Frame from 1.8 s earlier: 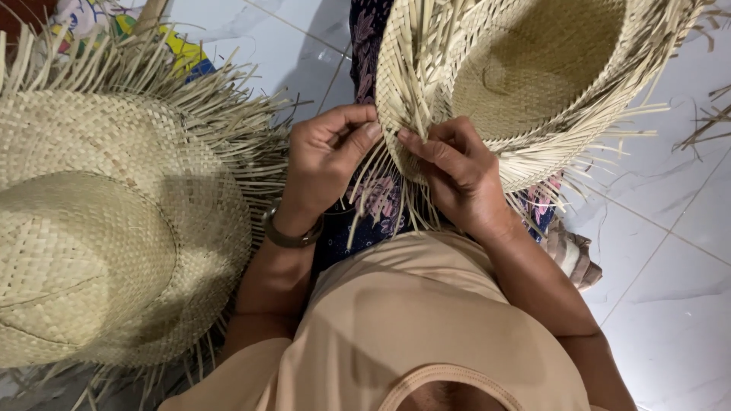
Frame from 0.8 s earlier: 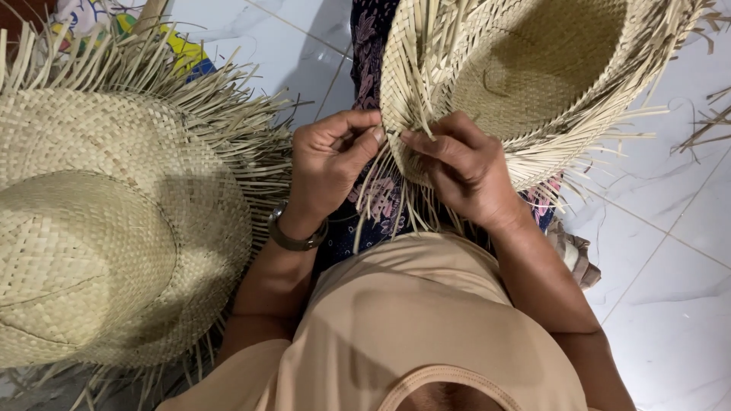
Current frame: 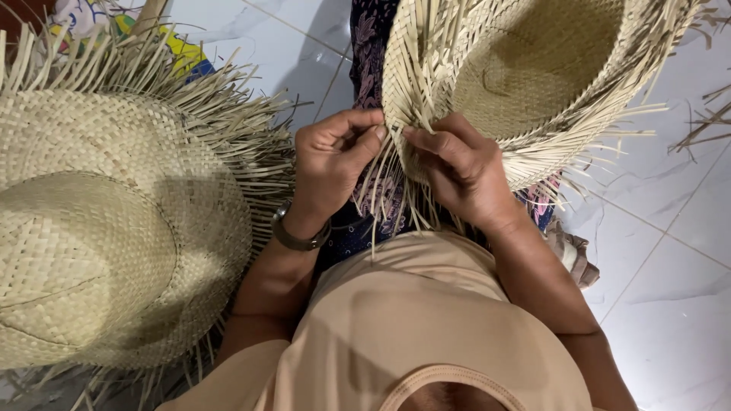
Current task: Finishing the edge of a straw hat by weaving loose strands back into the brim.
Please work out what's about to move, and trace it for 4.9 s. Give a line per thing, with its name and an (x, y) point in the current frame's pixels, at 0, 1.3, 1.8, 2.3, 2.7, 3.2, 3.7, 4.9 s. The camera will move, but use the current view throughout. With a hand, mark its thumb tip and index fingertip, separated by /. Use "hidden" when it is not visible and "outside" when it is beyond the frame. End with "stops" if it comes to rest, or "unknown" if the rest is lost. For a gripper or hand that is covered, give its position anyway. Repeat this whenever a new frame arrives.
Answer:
left hand: (381, 134)/(384, 115) (385, 133)/(387, 119) (371, 128)/(370, 88) (344, 226)/(353, 197) (367, 122)/(383, 116) (365, 124)/(370, 117) (366, 118)/(369, 113) (383, 132)/(379, 144)
right hand: (422, 147)/(406, 133) (428, 149)/(409, 135) (405, 143)/(401, 138) (403, 142)/(405, 140) (403, 141)/(401, 135) (400, 140)/(402, 141) (399, 139)/(411, 144) (402, 146)/(399, 137)

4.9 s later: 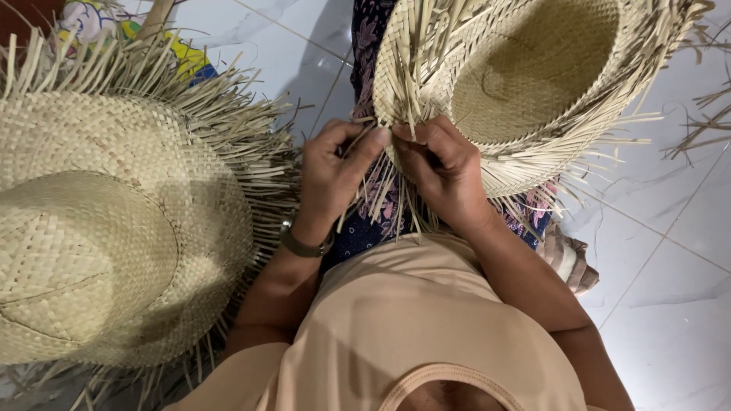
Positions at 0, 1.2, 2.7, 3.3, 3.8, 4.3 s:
left hand: (381, 130)/(378, 142) (378, 116)/(375, 120) (379, 123)/(376, 117) (372, 136)/(379, 126) (371, 135)/(374, 117) (375, 137)/(377, 118)
right hand: (401, 144)/(397, 136) (448, 180)/(421, 153) (421, 156)/(394, 137) (421, 155)/(398, 140) (412, 159)/(392, 138) (413, 149)/(398, 138)

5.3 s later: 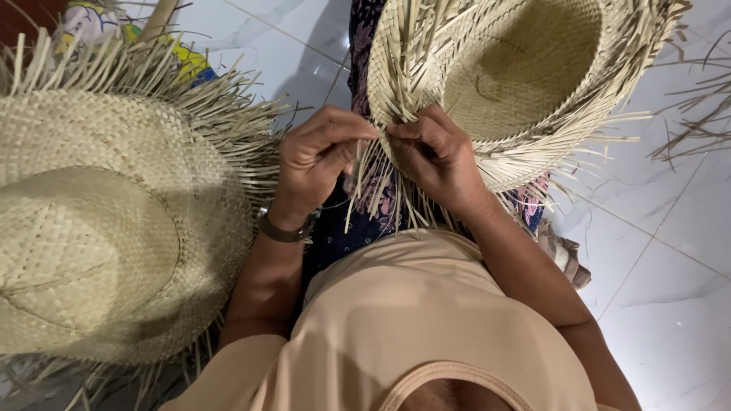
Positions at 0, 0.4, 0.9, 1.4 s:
left hand: (361, 137)/(376, 127) (357, 125)/(360, 120) stops

